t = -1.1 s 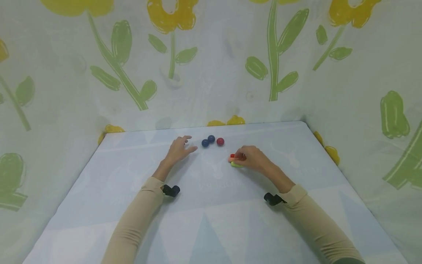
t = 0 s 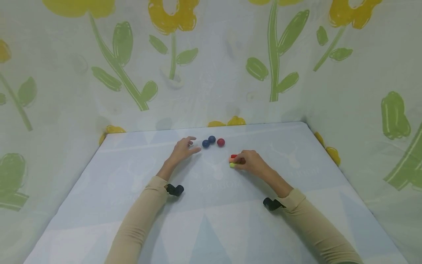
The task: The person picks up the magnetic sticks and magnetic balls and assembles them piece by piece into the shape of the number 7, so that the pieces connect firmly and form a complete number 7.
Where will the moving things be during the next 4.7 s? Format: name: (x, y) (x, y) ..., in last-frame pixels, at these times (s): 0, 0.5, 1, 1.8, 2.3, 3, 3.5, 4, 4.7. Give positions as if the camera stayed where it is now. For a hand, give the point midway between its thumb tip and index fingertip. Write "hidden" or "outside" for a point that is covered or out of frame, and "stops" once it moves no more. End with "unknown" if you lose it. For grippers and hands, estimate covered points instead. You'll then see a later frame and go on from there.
left hand: (196, 144) (199, 144) (203, 144) (204, 144) (204, 145) (203, 148) (204, 151) stops

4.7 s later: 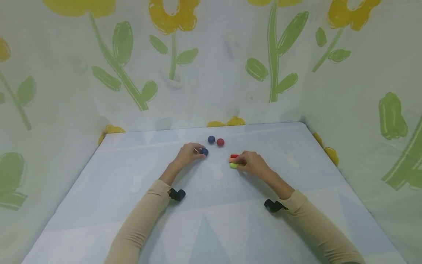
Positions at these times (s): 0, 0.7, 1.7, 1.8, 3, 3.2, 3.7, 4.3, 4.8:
short yellow-green magnetic stick: (236, 166) (234, 166) (223, 153) (223, 152) (219, 152) (217, 152) stops
right hand: (235, 166) (233, 167) (222, 154) (221, 153) (216, 153) stops

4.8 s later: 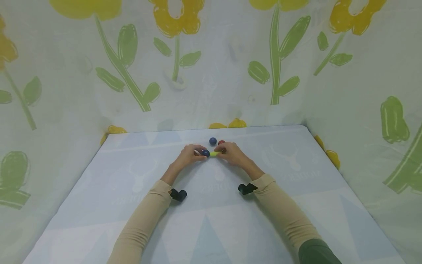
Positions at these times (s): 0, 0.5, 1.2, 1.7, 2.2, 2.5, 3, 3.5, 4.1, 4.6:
right hand: (214, 154) (220, 154) (227, 150) (227, 147) (223, 145) (221, 144) (221, 144) (221, 145) (223, 146) (225, 147)

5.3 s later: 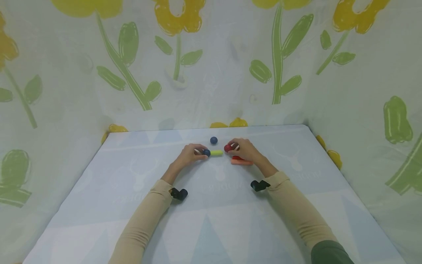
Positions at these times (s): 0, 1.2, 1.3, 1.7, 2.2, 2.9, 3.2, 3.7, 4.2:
right hand: (227, 150) (227, 153) (227, 153) (227, 153) (226, 153) (226, 153) (228, 152) (233, 155) (234, 159)

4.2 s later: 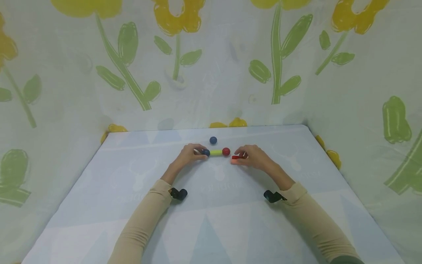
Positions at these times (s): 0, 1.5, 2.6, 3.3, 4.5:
long salmon-orange magnetic stick: (241, 162) (240, 161) (239, 158) (237, 161) (230, 165)

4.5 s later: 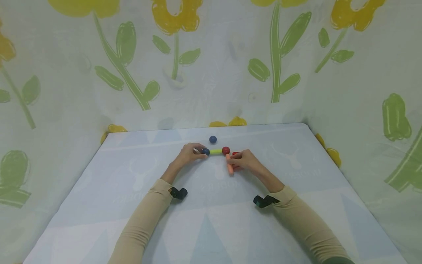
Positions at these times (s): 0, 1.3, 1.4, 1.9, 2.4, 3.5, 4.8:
left hand: (205, 153) (205, 153) (206, 153) (206, 153) (205, 152) (206, 158) (225, 159)

